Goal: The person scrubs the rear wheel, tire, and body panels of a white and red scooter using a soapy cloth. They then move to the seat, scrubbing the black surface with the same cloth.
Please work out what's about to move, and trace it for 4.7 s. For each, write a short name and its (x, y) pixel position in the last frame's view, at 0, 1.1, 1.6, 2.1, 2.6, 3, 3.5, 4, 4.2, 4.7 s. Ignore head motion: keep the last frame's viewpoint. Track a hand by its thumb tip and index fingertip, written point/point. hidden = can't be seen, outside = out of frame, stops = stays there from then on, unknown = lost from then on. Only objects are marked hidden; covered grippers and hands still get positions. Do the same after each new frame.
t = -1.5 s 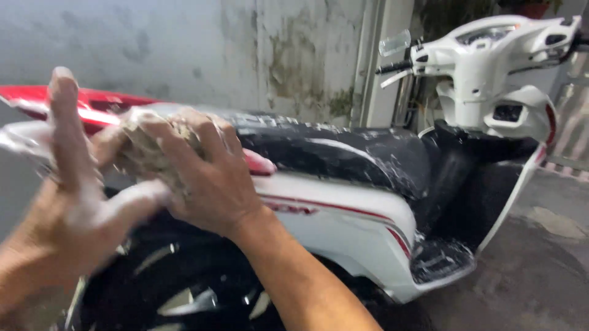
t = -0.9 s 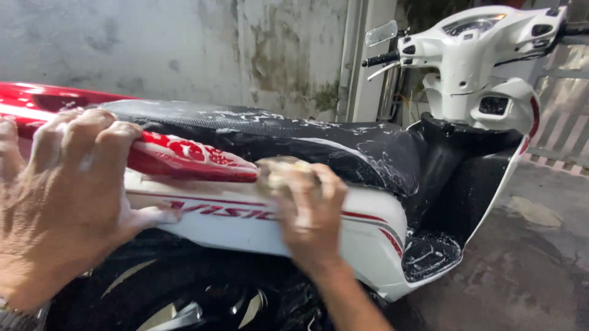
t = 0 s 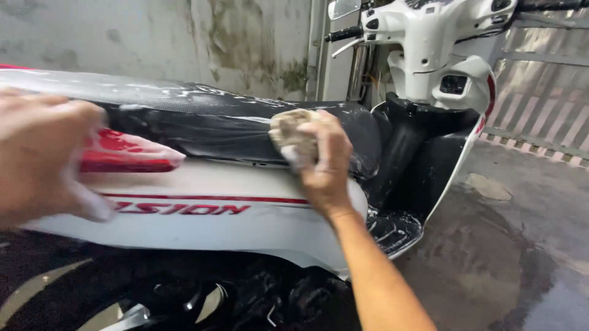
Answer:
soapy beige cloth: (294, 133) (271, 154) (249, 153) (322, 219) (168, 202) outside outside outside outside outside
left hand: (115, 220)/(95, 140) (165, 252)/(153, 157) (99, 244)/(33, 133) (80, 241)/(30, 124) (32, 187)/outside outside outside outside outside outside
right hand: (289, 149)/(302, 127) (278, 172)/(282, 158) (265, 173)/(257, 167) (322, 230)/(328, 227) (167, 225)/(168, 211) outside outside outside outside outside

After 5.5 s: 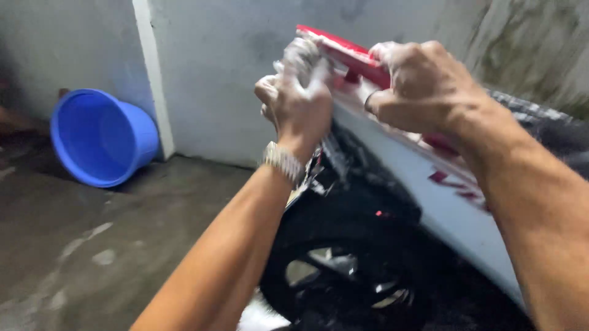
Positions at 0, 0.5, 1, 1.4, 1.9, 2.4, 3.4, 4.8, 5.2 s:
soapy beige cloth: (304, 63) (306, 85) (322, 83) (336, 109) (317, 168) (336, 91) (425, 140) outside outside
left hand: (323, 63)/(310, 51) (324, 83)/(284, 65) (345, 97)/(316, 90) (351, 120)/(344, 93) (321, 164)/(315, 171) (356, 89)/(326, 80) (408, 188)/(431, 78) (466, 207)/(486, 120) (479, 205)/(481, 141)
right hand: (375, 99)/(373, 85) (382, 95)/(391, 93) (378, 98)/(375, 77) (383, 102)/(378, 85) (396, 107)/(389, 92) (381, 78)/(383, 84) (415, 172)/(420, 136) outside outside

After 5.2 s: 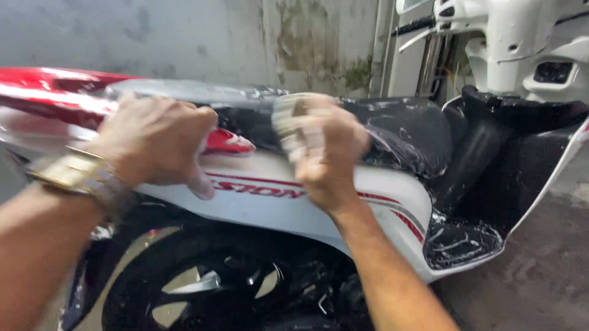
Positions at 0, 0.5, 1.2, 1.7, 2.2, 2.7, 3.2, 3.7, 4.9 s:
soapy beige cloth: (296, 124) (347, 136) (389, 150) (405, 154) (379, 227) (390, 238) (427, 222) (354, 170) (49, 122)
left hand: (212, 199)/(195, 143) (214, 201)/(205, 132) (200, 205)/(202, 141) (201, 207)/(209, 135) unknown
right hand: (283, 128)/(291, 123) (336, 146)/(345, 127) (408, 139)/(412, 121) (418, 160)/(427, 146) (376, 233)/(394, 224) (375, 238)/(389, 222) (426, 231)/(431, 227) (354, 192)/(373, 172) (57, 125)/(22, 98)

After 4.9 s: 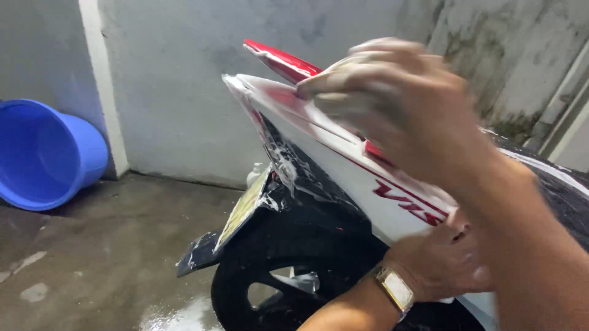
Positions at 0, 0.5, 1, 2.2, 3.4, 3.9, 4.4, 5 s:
soapy beige cloth: (359, 99) (298, 80) (344, 97) (326, 81) (277, 122) (250, 115) (266, 199) (209, 224)
right hand: (363, 104)/(354, 73) (299, 88)/(296, 63) (349, 120)/(340, 81) (329, 138)/(350, 17) (314, 152)/(333, 96) (311, 156)/(324, 88) (312, 158)/(326, 93) (313, 157)/(330, 96)

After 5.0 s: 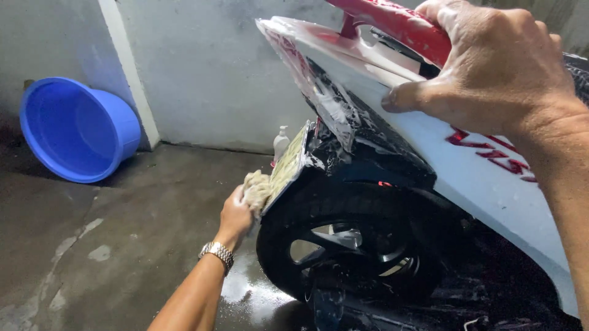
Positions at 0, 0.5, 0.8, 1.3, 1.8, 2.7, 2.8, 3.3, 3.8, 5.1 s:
soapy beige cloth: (257, 191) (299, 157) (302, 89) (341, 50) outside (525, 74) outside outside outside outside
left hand: (250, 195)/(258, 188) (285, 145)/(293, 157) (295, 84)/(276, 48) (344, 34)/(303, 34) outside (523, 19)/(459, 13) (533, 51)/(450, 36) (566, 129)/(488, 58) outside/(534, 100) outside
right hand: (389, 103)/(408, 21) (385, 96)/(405, 17) (397, 85)/outside (446, 17)/(421, 34) outside (540, 86)/(556, 40) outside outside outside outside

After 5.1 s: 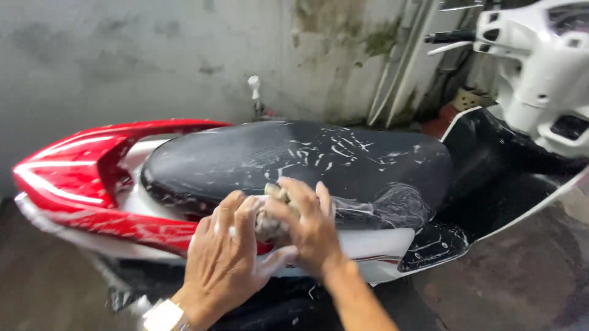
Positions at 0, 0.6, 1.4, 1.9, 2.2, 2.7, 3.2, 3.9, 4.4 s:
soapy beige cloth: (274, 213) (237, 195) (167, 154) (224, 179) (179, 154) (74, 144) (198, 126) (284, 120) (296, 114)
left hand: (294, 255)/(254, 200) (192, 176)/(190, 177) (190, 132)/(170, 130) (266, 189)/(257, 156) (227, 143)/(217, 133) (128, 152)/(125, 122) (235, 131)/(239, 115) (299, 92)/(285, 114) (318, 85)/(313, 103)
right hand: (270, 234)/(269, 205) (265, 232)/(265, 169) (354, 229)/(361, 177) (360, 232)/(363, 177) (354, 223)/(362, 183) (329, 192)/(358, 190) (274, 142)/(337, 130) (307, 148)/(346, 154) (304, 146)/(343, 151)

